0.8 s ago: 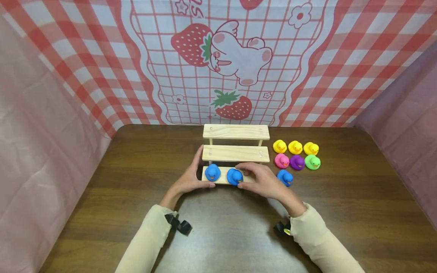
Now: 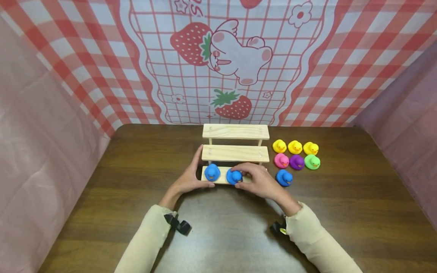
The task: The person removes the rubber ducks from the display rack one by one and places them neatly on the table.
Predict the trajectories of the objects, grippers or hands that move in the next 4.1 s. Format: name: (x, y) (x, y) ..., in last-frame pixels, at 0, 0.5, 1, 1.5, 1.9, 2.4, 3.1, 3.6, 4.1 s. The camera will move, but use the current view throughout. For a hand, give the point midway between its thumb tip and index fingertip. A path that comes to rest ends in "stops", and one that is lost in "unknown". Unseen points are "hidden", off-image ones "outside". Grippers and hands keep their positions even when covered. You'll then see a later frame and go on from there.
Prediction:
blue rubber duck: (234, 177) (234, 177) (238, 175) (243, 172) (251, 170) (266, 169) (284, 168) (295, 170) (301, 172)
right hand: (239, 177) (239, 178) (243, 176) (248, 174) (257, 171) (271, 171) (289, 170) (300, 170) (306, 173)

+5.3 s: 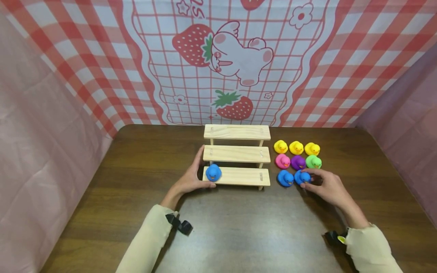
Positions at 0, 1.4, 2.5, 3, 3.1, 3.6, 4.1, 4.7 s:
right hand: (307, 178) (308, 178) (271, 162) (246, 164) (242, 165) (228, 173) (223, 173) (217, 175)

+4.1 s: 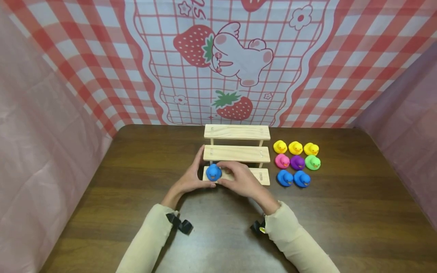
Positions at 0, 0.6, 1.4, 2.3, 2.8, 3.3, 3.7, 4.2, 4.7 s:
blue rubber duck: (214, 173) (214, 173) (214, 174) (234, 175) (257, 170) (282, 164) (300, 164) (318, 166) (322, 173)
right hand: (223, 173) (217, 174) (217, 174) (238, 175) (262, 171) (286, 164) (304, 164) (323, 166) (327, 172)

